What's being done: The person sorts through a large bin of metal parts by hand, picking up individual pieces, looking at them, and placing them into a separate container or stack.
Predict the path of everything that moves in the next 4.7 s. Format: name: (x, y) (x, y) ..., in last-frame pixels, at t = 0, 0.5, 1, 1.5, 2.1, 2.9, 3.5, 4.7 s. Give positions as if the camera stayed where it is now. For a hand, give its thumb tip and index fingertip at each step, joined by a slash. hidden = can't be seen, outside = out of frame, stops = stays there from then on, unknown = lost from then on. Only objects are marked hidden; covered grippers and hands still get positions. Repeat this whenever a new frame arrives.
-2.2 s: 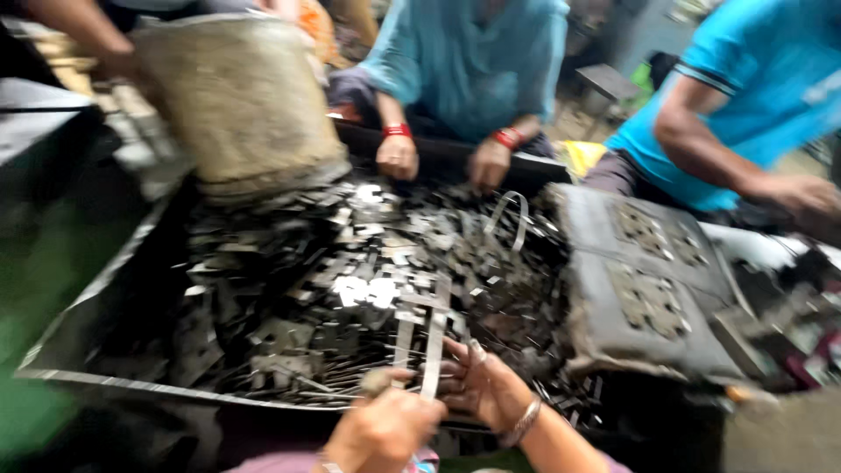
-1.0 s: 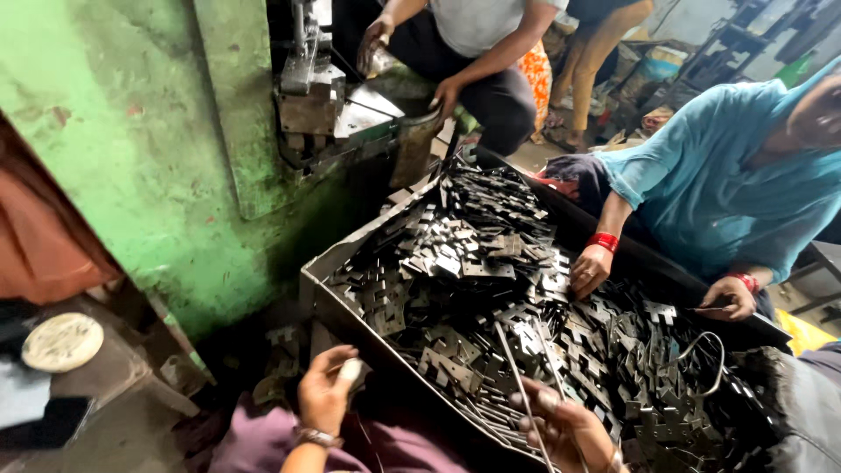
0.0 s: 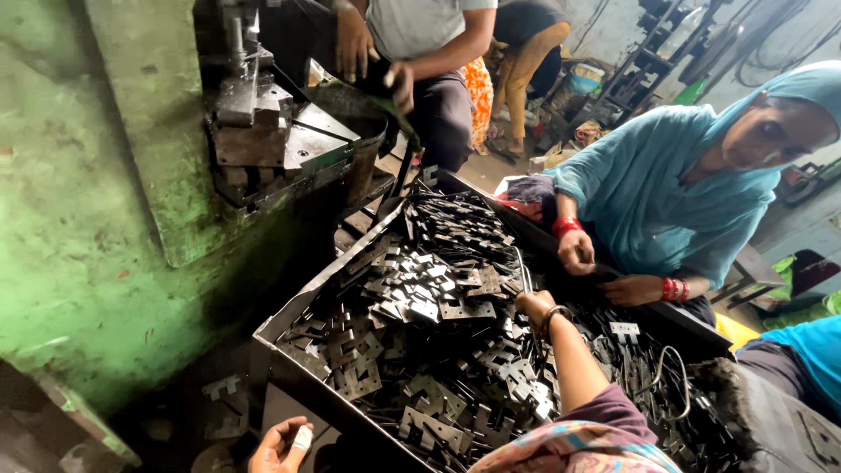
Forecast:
U-shaped metal wire tool: (526, 282) (483, 342) (513, 403) (482, 313) (452, 271) (396, 266) (452, 387) hidden
left hand: (313, 422)/(308, 406) (307, 429)/(305, 420) (293, 441)/(289, 431) (309, 446)/(306, 436) (318, 451)/(314, 441) (310, 450)/(305, 436) (289, 449)/(285, 438) (288, 457)/(283, 444)
right hand: (517, 301)/(524, 312) (511, 392)/(504, 346) outside/(546, 403) (534, 375)/(519, 307) (476, 321)/(474, 271) (417, 295)/(420, 254) (514, 437)/(488, 366) (343, 452)/(357, 395)

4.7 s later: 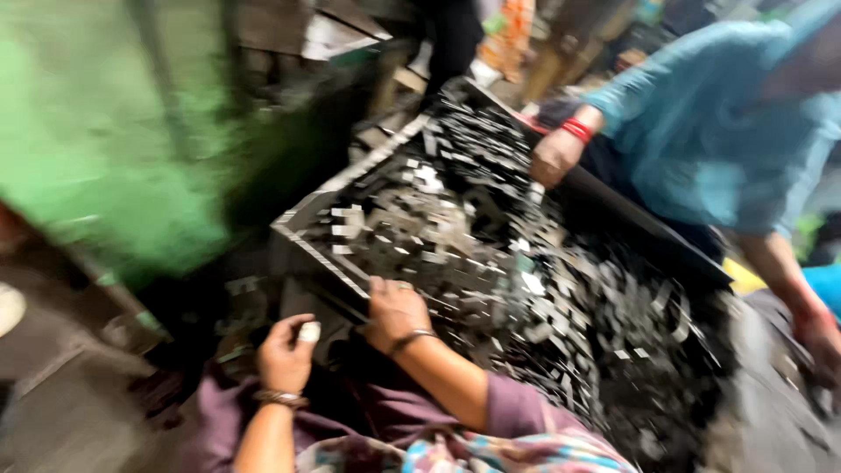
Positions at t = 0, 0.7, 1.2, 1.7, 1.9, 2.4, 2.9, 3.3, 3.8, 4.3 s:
notched steel hinge leaf: hidden hidden hidden (557, 294) (514, 276) (519, 300) (530, 386) (541, 384) (519, 341) (539, 362)
notched steel hinge leaf: hidden hidden hidden hidden hidden (601, 369) (637, 351) (618, 397) (608, 372) (552, 366)
left hand: (312, 329)/(308, 319) (470, 309)/(472, 283) (495, 317)/(504, 311) (529, 275)/(531, 265) (467, 254)/(478, 255) (537, 307)/(548, 300) (537, 380)/(536, 372) (542, 376)/(539, 372) (553, 357)/(552, 334) (565, 355)/(562, 351)
right hand: (362, 326)/(377, 280) (666, 403)/(682, 374) (578, 354)/(580, 332) (587, 371)/(591, 356) (612, 388)/(606, 368) (618, 383)/(604, 364) (647, 386)/(638, 358) (635, 406)/(631, 381) (627, 378)/(629, 351) (575, 403)/(557, 360)

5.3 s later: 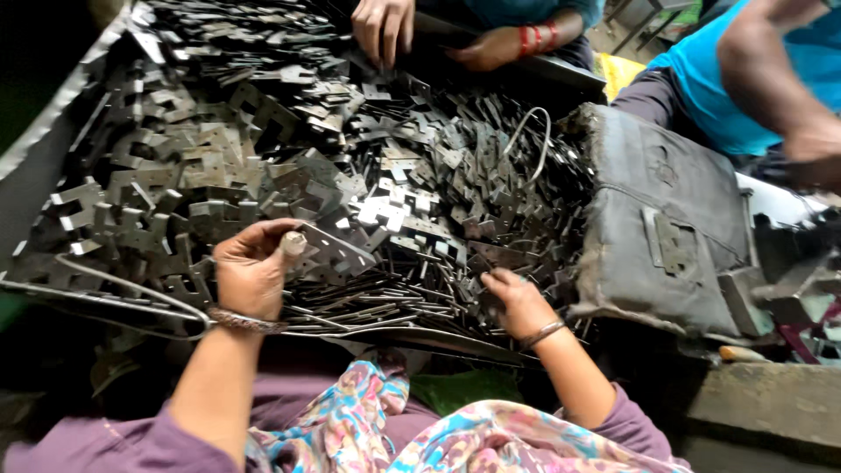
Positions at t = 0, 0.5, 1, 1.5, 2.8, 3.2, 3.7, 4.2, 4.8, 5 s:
notched steel hinge leaf: (328, 254) (375, 252) (412, 279) (400, 304) (659, 251) (659, 251) hidden hidden hidden hidden
notched steel hinge leaf: (489, 292) (509, 295) (502, 264) (415, 307) (674, 252) (674, 252) hidden hidden hidden hidden
notched steel hinge leaf: hidden hidden hidden hidden hidden (308, 248) (384, 296) (331, 275) (405, 288) (485, 241)
notched steel hinge leaf: hidden hidden hidden hidden hidden (504, 251) (482, 197) (473, 258) (418, 290) (494, 241)
left hand: (302, 236)/(299, 223) (379, 237)/(398, 236) (408, 280)/(414, 274) (401, 281)/(416, 276) (315, 275)/(330, 242) (299, 248)/(286, 247) (371, 304)/(375, 298) (341, 258)/(343, 243) (417, 283)/(415, 270) (417, 263)/(400, 235)
right hand: (492, 308)/(481, 276) (519, 288)/(518, 263) (519, 281)/(514, 263) (418, 335)/(411, 297) (487, 281)/(486, 258) (506, 260)/(506, 244) (477, 203)/(476, 193) (482, 259)/(476, 237) (414, 328)/(402, 289) (505, 266)/(506, 228)

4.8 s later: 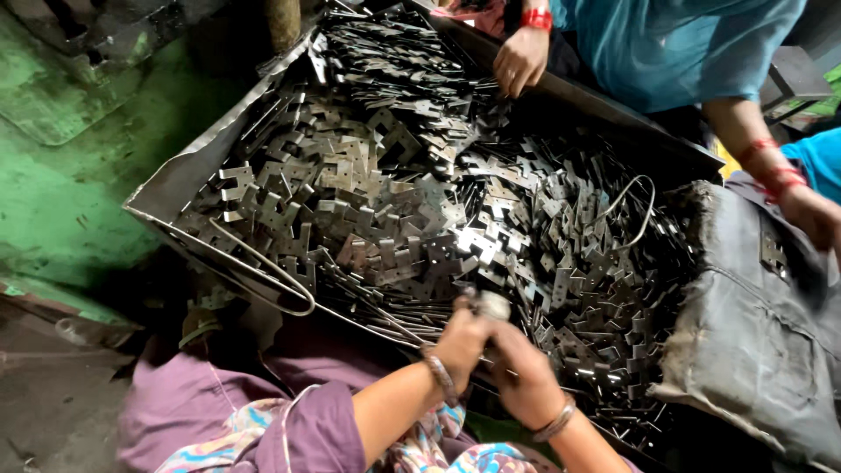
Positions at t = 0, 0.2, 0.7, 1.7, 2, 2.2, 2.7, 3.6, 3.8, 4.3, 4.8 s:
notched steel hinge leaf: (481, 313) (568, 287) hidden hidden hidden hidden hidden hidden hidden hidden hidden
notched steel hinge leaf: (493, 318) (578, 289) hidden hidden hidden hidden hidden hidden hidden hidden hidden
notched steel hinge leaf: hidden hidden hidden (378, 244) (413, 257) (419, 271) (435, 310) (748, 323) (740, 327) stops
notched steel hinge leaf: hidden hidden hidden (586, 287) (540, 309) (524, 319) (501, 304) (762, 331) (756, 333) stops
notched steel hinge leaf: hidden hidden hidden hidden hidden hidden hidden hidden hidden (361, 223) (455, 269)
notched steel hinge leaf: hidden hidden hidden hidden hidden hidden hidden hidden hidden (550, 285) (579, 292)
left hand: (492, 311)/(490, 299) (497, 291)/(487, 262) (430, 249)/(434, 242) (397, 262)/(409, 218) (431, 268)/(417, 255) (421, 266)/(423, 261) (443, 286)/(459, 272) (422, 252)/(424, 240) (415, 242)/(418, 234) (341, 186)/(347, 179) (468, 309)/(466, 304)
right hand: (484, 353)/(482, 313) (586, 316)/(593, 279) (695, 301)/(713, 280) (582, 303)/(598, 267) (546, 321)/(558, 284) (534, 325)/(543, 288) (510, 320)/(524, 273) (672, 297)/(681, 284) (548, 278)/(559, 258) (543, 284)/(542, 270) (620, 310)/(618, 299)

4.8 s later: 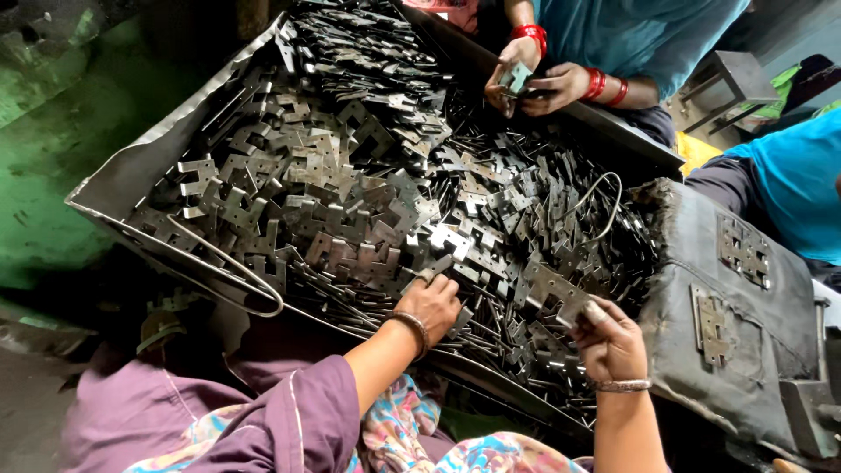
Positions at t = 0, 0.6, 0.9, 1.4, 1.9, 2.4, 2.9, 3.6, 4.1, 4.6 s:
notched steel hinge leaf: (434, 271) (407, 295) (470, 313) (761, 314) (729, 339) (729, 339) (729, 339) (729, 339) (729, 339) hidden
notched steel hinge leaf: (556, 293) (501, 293) (482, 322) (769, 317) (742, 346) (742, 346) (742, 346) (742, 346) (742, 346) hidden
notched steel hinge leaf: hidden hidden hidden hidden (395, 246) (439, 319) (453, 296) (555, 279) (739, 335) hidden
notched steel hinge leaf: hidden hidden hidden hidden hidden (541, 277) (525, 299) (564, 283) (745, 341) hidden
notched steel hinge leaf: hidden hidden hidden hidden hidden hidden hidden hidden (394, 240) (361, 227)
left hand: (447, 310)/(445, 305) (419, 284)/(416, 265) (490, 310)/(455, 300) (393, 257)/(398, 246) (381, 217)/(375, 207) (428, 306)/(440, 299) (459, 299)/(458, 294) (450, 280)/(441, 255) (393, 247)/(407, 233) (353, 199)/(357, 170)
right hand: (595, 310)/(593, 300) (512, 328)/(517, 294) (477, 337)/(472, 319) (764, 332)/(773, 325) (510, 298)/(531, 279) (555, 301)/(554, 272) (536, 319)/(534, 294) (579, 311)/(581, 282) (748, 346)/(745, 325) (534, 294)/(543, 265)

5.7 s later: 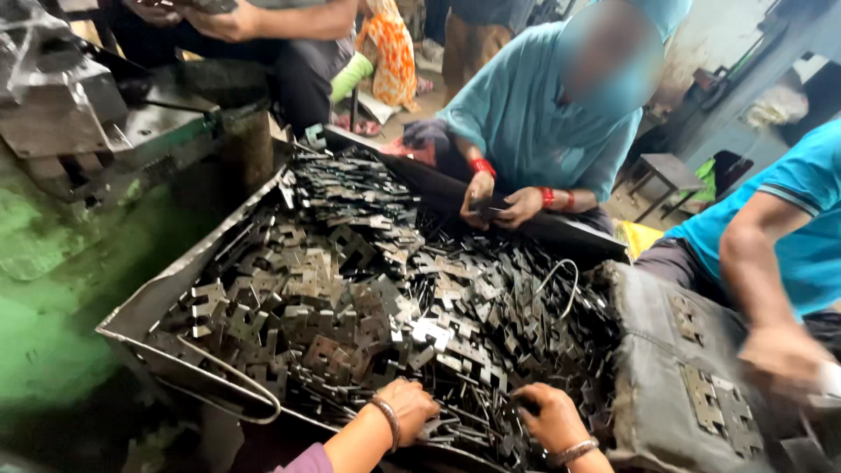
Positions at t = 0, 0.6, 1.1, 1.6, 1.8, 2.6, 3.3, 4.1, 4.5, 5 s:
notched steel hinge leaf: (427, 423) (422, 409) (488, 414) (626, 377) (694, 378) (684, 388) hidden hidden hidden hidden
notched steel hinge leaf: (523, 405) (467, 404) (493, 419) (634, 379) (704, 381) (703, 397) hidden hidden hidden hidden
notched steel hinge leaf: hidden hidden hidden hidden (384, 362) (426, 420) (402, 394) (537, 369) (723, 390) (725, 402)
notched steel hinge leaf: hidden hidden hidden hidden hidden (536, 425) (498, 374) (544, 374) (733, 394) (744, 408)
left hand: (416, 427)/(424, 418) (422, 383)/(433, 372) (376, 338)/(358, 320) (408, 375)/(399, 363) (378, 353)/(387, 349) (403, 425)/(409, 422) (433, 403)/(422, 362) (316, 360)/(316, 345) (413, 365)/(420, 356) (404, 338)/(411, 319)
right hand: (521, 410)/(518, 394) (477, 415)/(477, 379) (501, 402)/(489, 386) (648, 377)/(641, 344) (693, 388)/(688, 358) (548, 432)/(544, 409) (507, 398)/(512, 367) (553, 394)/(552, 365) (735, 409)/(745, 380) (551, 437)/(564, 378)

